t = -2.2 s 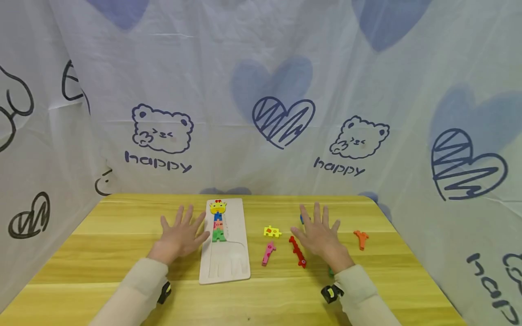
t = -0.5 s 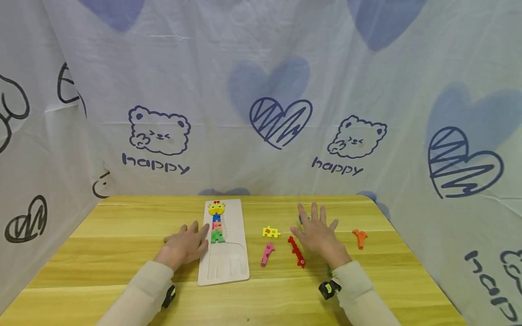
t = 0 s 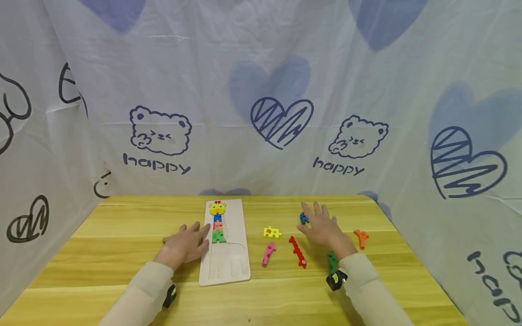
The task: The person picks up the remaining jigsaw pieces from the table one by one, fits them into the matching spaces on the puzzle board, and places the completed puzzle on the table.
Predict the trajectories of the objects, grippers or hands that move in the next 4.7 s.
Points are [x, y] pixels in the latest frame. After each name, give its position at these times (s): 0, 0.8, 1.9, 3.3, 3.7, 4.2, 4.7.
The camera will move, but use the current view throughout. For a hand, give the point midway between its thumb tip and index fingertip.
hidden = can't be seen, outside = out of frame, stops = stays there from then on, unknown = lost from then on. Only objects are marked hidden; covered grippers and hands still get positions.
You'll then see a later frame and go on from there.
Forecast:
yellow puzzle piece with red spot: [272, 233] [272, 233] [272, 233] [271, 232] [267, 225] [262, 227] [251, 231]
right hand: [296, 210] [301, 210] [285, 220] [268, 229] [265, 224] [260, 225] [251, 228]

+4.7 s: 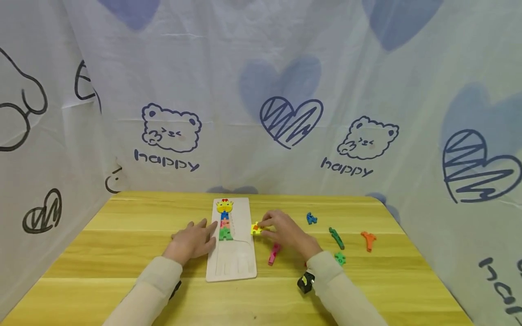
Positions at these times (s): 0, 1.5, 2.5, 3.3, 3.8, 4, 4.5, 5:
yellow puzzle piece with red spot: [258, 229] [242, 235] [230, 242] [225, 244] stops
right hand: [257, 227] [242, 232] [231, 237] [227, 240] stops

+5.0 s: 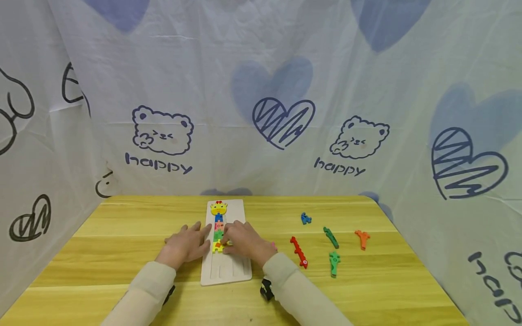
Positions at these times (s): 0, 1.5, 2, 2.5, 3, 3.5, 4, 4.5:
right hand: [222, 244] [245, 231] [269, 225] [291, 220] [299, 219] [300, 217] [299, 220] [304, 215]

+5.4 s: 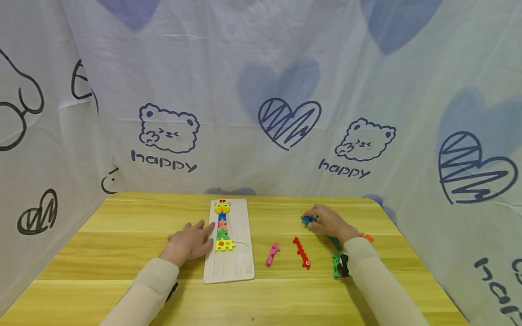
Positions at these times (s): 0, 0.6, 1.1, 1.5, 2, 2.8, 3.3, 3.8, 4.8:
small blue puzzle piece: [308, 219] [295, 215] [282, 219] [275, 222] [271, 227] [262, 229] [259, 232] [247, 236] [236, 250]
right hand: [301, 218] [289, 214] [276, 218] [270, 222] [265, 226] [257, 228] [253, 231] [246, 232] [233, 249]

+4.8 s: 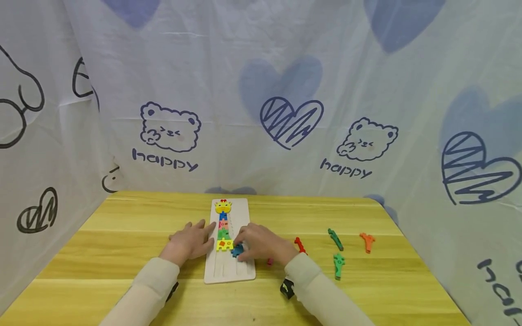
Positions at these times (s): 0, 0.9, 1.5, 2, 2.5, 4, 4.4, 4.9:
small blue puzzle piece: [237, 250] [245, 247] [250, 247] [248, 250] [245, 255] [241, 246] stops
right hand: [234, 248] [242, 242] [249, 238] [242, 239] [239, 243] stops

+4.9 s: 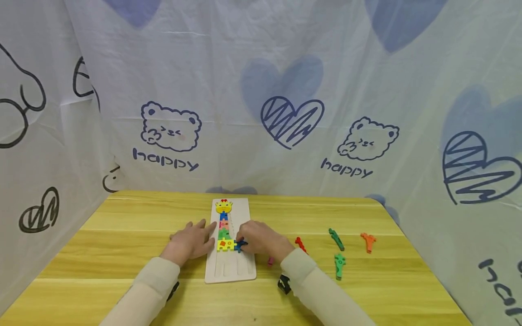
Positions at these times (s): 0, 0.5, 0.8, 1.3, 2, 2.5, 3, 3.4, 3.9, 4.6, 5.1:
long red puzzle piece: [301, 246] [301, 246] [301, 246] [301, 246] [301, 246] [301, 246] [303, 255] [301, 254] [291, 249] [273, 237] [263, 231]
right hand: [237, 241] [237, 242] [238, 241] [250, 231] [285, 239] [296, 254] [297, 254] [296, 254] [287, 247] [271, 233] [260, 228]

